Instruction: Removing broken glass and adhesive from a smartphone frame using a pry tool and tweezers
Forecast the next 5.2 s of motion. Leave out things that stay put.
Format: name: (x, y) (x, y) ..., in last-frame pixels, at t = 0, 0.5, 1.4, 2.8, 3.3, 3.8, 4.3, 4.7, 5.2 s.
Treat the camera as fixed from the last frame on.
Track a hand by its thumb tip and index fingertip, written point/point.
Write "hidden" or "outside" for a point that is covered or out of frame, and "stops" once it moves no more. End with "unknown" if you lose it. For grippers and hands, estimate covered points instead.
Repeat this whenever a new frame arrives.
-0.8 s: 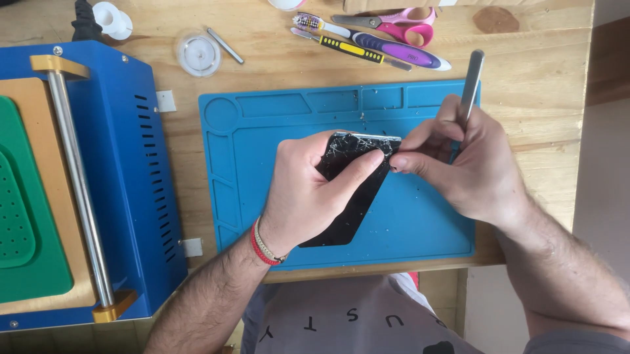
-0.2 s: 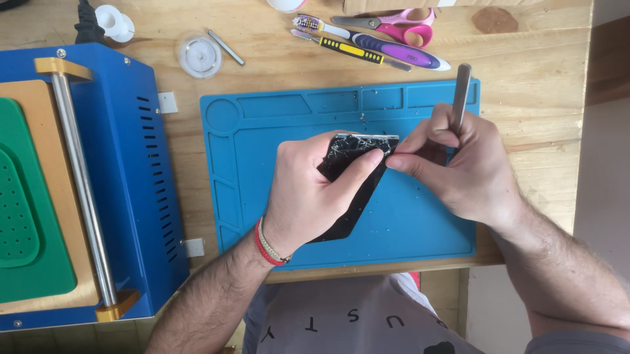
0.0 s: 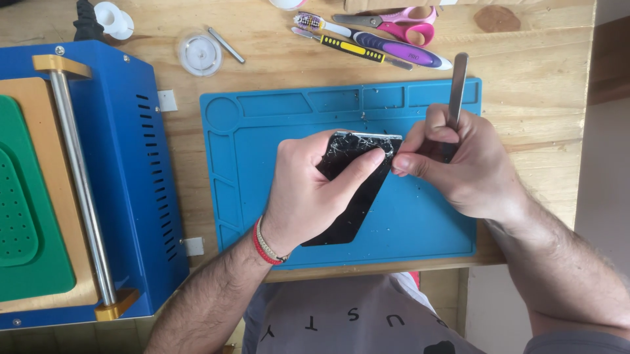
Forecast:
black smartphone with cracked screen: (348, 187) (347, 187) (350, 179) (362, 180) (362, 190) (353, 196) (356, 197) (358, 196) (357, 205)
metal tweezers: (454, 108) (438, 133) (474, 120) (475, 130) (431, 150) (473, 128) (456, 123) (428, 135) (466, 135)
left hand: (379, 151)/(357, 176) (370, 146)/(366, 155) (381, 155)/(380, 150) (387, 163)/(387, 155) (387, 172)/(382, 164) (379, 162)/(378, 152) (385, 163)/(382, 155) (387, 169)/(384, 161) (383, 168)/(375, 173)
right hand: (398, 160)/(455, 147) (381, 182)/(414, 177) (404, 157)/(468, 156) (404, 174)/(467, 169) (418, 163)/(431, 173) (406, 167)/(468, 162) (399, 175)/(453, 164) (404, 183)/(435, 172) (411, 143)/(473, 159)

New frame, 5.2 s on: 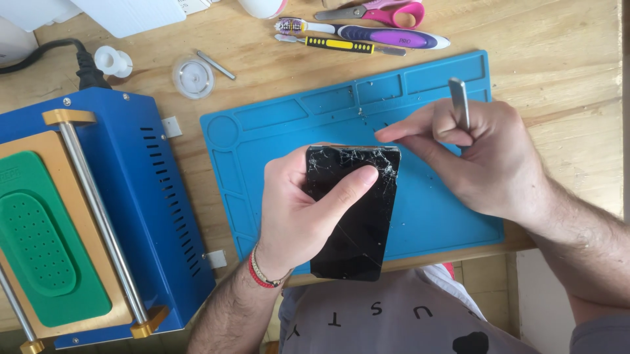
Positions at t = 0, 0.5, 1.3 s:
black smartphone with cracked screen: (351, 210) (353, 198) (342, 198)
metal tweezers: (463, 121) (475, 127) (442, 129)
left hand: (373, 170)/(367, 174) (379, 169)/(377, 160) (366, 161)/(363, 153)
right hand: (406, 136)/(472, 147) (405, 160)/(479, 157) (403, 142)/(385, 141)

